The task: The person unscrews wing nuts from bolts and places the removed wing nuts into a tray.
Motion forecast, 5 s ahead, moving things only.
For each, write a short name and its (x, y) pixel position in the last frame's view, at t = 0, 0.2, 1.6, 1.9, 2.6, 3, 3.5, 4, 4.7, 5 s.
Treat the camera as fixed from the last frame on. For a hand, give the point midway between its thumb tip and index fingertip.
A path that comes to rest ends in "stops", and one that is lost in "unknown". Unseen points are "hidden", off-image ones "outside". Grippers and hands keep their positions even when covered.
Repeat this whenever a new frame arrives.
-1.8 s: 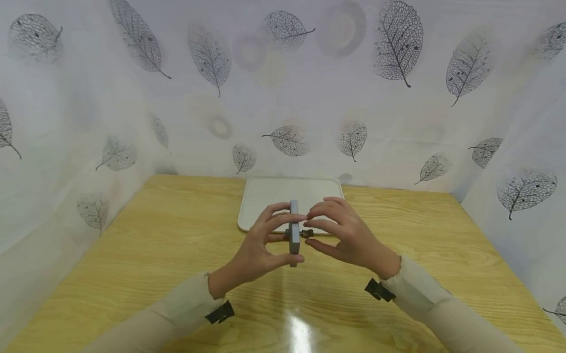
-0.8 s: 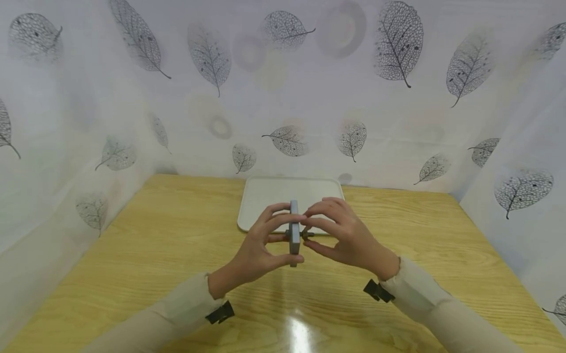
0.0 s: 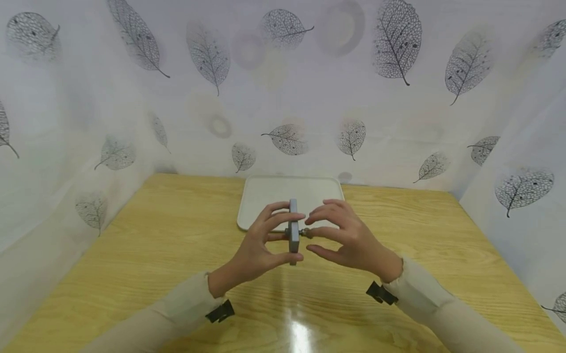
right hand: (307, 244) (308, 246) (308, 243) (305, 233) (307, 237) (307, 236) (305, 228) (308, 242) (305, 230) (308, 241)

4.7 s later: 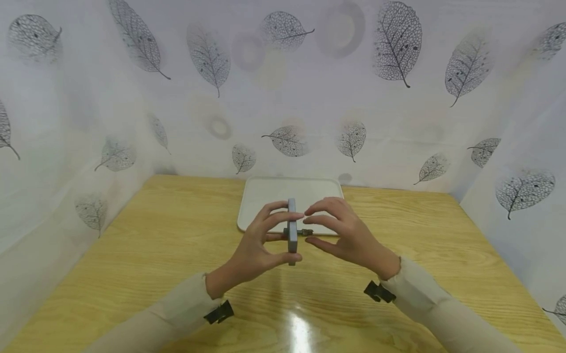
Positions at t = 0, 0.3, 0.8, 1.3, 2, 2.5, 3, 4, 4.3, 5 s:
right hand: (305, 233) (308, 244) (304, 232) (309, 244) (305, 231) (308, 244) (305, 231) (307, 235) (310, 246) (305, 234)

